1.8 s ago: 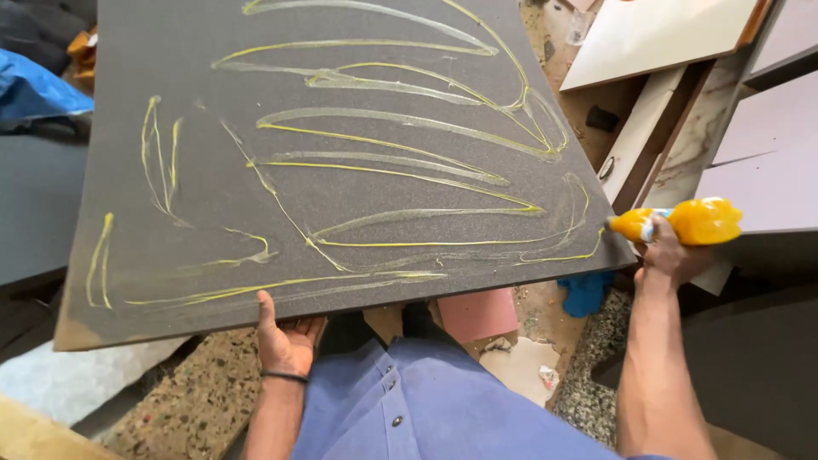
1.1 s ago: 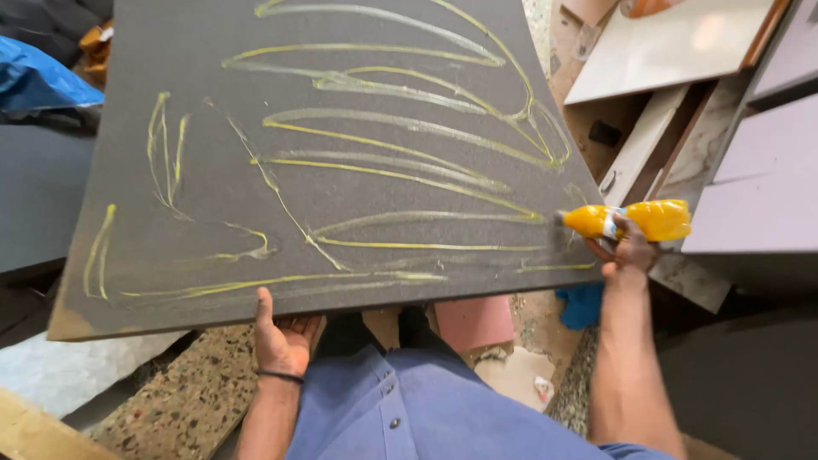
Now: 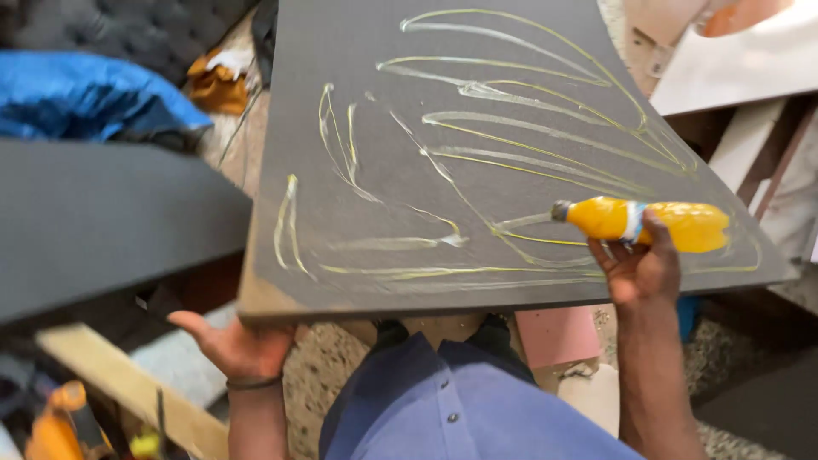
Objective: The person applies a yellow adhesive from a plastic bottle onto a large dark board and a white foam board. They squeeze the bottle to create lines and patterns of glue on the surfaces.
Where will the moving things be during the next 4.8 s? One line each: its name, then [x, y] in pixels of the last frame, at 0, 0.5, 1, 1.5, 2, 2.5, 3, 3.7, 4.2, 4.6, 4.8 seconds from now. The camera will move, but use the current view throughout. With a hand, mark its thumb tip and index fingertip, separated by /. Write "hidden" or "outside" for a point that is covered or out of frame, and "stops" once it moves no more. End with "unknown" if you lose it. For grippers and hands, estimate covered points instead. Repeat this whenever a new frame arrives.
yellow plastic glue bottle: [645, 224] [555, 254] [489, 219] [422, 292] [383, 253] [400, 182] [399, 9] [503, 60] outside [545, 104] outside
large dark gray foam board: [467, 115] [457, 101] [453, 105] [419, 85] [432, 94] [462, 44] [464, 42] [463, 31] [453, 30] [451, 15] [447, 16]
left hand: [180, 311]/[259, 256] [238, 159]/[291, 167] [265, 142]/[305, 156] [297, 172]/[315, 195] [295, 212]/[289, 236] [390, 10]/outside outside outside stops
right hand: [649, 213]/[637, 215] [532, 245]/[560, 241] [455, 207]/[490, 206] [399, 270]/[431, 289] [377, 234]/[396, 254] [397, 165]/[407, 188] outside/[412, 11] [498, 42]/[510, 69] outside [547, 88]/[553, 120] outside

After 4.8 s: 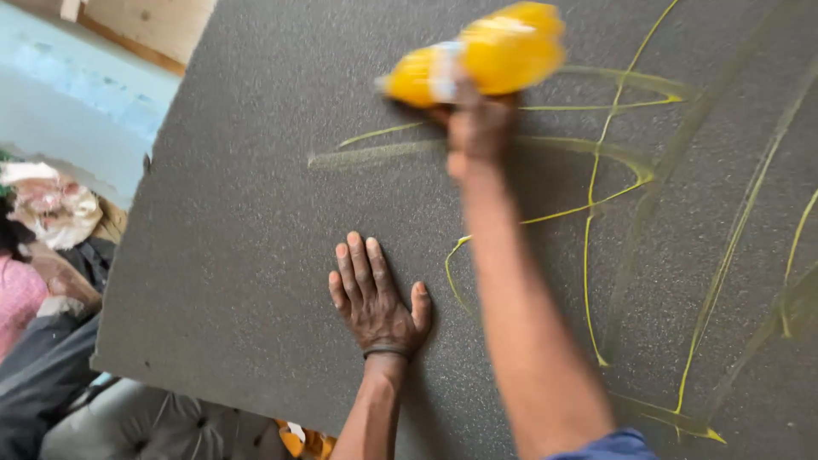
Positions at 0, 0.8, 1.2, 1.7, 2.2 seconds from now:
yellow plastic glue bottle: [476, 60] outside outside outside outside
large dark gray foam board: [530, 204] [486, 184] [528, 173] [521, 146] [543, 88]
left hand: [418, 282]/[369, 243] [422, 282]/[372, 240] [416, 281]/[366, 239] [402, 276]/[352, 235] [352, 238]/[321, 195]

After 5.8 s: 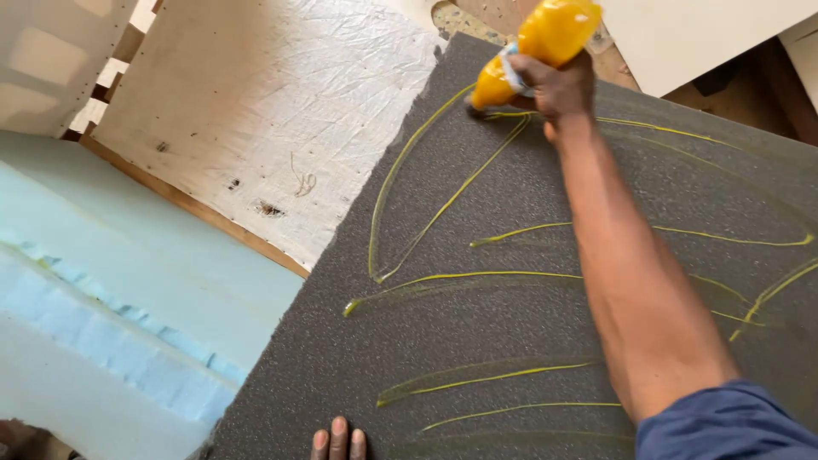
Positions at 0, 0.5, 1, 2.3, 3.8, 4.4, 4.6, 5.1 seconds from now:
yellow plastic glue bottle: [537, 49] [492, 34] [811, 211] outside outside [346, 348] [301, 402] outside
large dark gray foam board: hidden hidden [595, 336] outside outside outside outside outside
right hand: [509, 57]/[528, 42] [477, 34]/[505, 16] [779, 210]/outside outside outside [304, 352]/[365, 337] [248, 409]/[306, 374] outside

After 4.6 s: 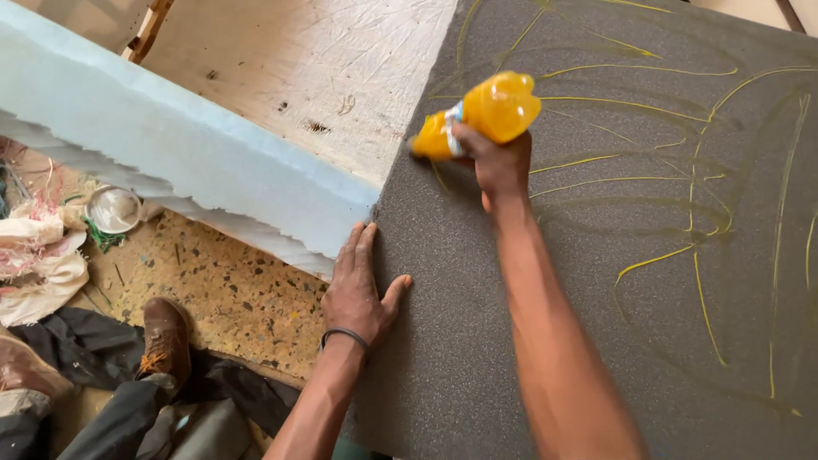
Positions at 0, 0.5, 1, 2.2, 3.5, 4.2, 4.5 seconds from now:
yellow plastic glue bottle: [478, 119] [579, 347] [446, 236] outside outside [658, 330] outside
large dark gray foam board: [639, 230] [648, 253] [612, 252] [663, 313] [755, 362] [703, 340] [708, 345]
left hand: [409, 279]/[374, 225] [334, 306]/[323, 282] [309, 356]/[333, 373] [285, 431]/[342, 388] outside/[522, 459] outside outside
right hand: [446, 123]/[474, 109] [545, 344]/[566, 318] [414, 244]/[437, 219] [586, 459]/[603, 431] outside [633, 335]/[654, 327] outside/[743, 441]

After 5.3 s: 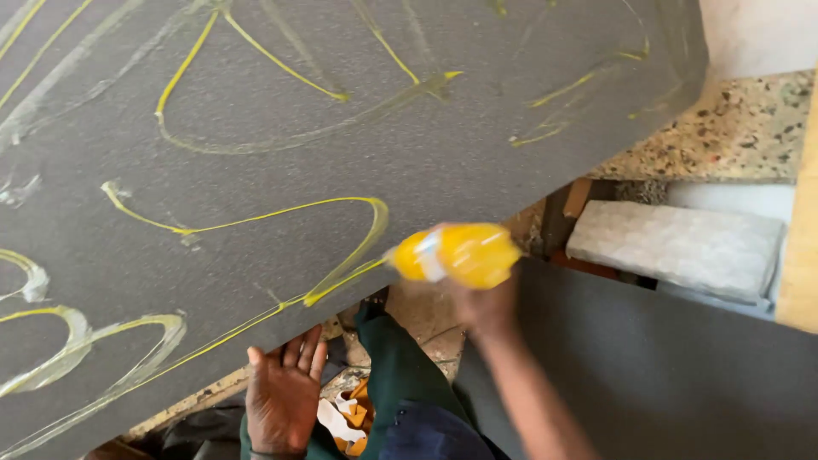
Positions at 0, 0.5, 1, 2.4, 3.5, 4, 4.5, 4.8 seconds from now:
yellow plastic glue bottle: [454, 254] [567, 217] [545, 82] [723, 117] [375, 208] [310, 179] [657, 254] [726, 304]
large dark gray foam board: [326, 109] [345, 99] [320, 70] [365, 48] [308, 100] [300, 111] [326, 81] [271, 58]
left hand: [246, 351]/[281, 319] [353, 298]/[363, 282] [369, 304]/[369, 300] [384, 295]/[378, 286] [386, 291]/[376, 306] [385, 291]/[368, 272] [380, 296]/[366, 269] [324, 277]/[336, 257]
right hand: [432, 256]/[447, 232] [552, 216]/[582, 198] [524, 82]/[551, 75] [706, 112]/[740, 110] [362, 218]/[375, 191] [290, 194]/[308, 169] [679, 244]/[657, 239] [770, 308]/[735, 294]

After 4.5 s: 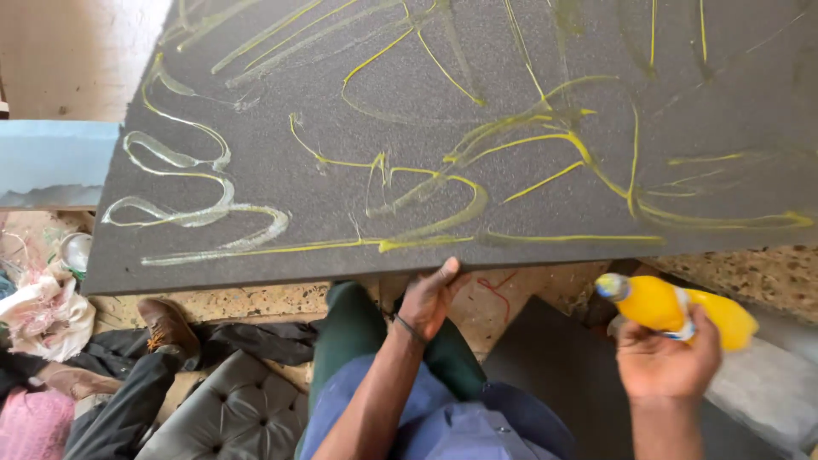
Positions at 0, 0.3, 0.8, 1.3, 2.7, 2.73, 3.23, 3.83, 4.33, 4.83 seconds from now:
yellow plastic glue bottle: [677, 310] [713, 354] [705, 412] [661, 404] outside outside outside outside outside hidden
large dark gray foam board: [479, 109] [465, 89] [428, 30] outside [278, 101] [246, 98] stops
left hand: [455, 266]/[450, 244] [437, 230]/[446, 221] [366, 146]/[388, 144] outside [295, 217]/[319, 239] [337, 223]/[347, 241] [607, 190]/[578, 198] [730, 85]/[656, 64] [723, 77]/[665, 48] outside
right hand: [696, 307]/[681, 301] [742, 361]/[724, 351] [737, 434]/[706, 393] [700, 431]/[669, 386] outside outside outside outside outside unknown

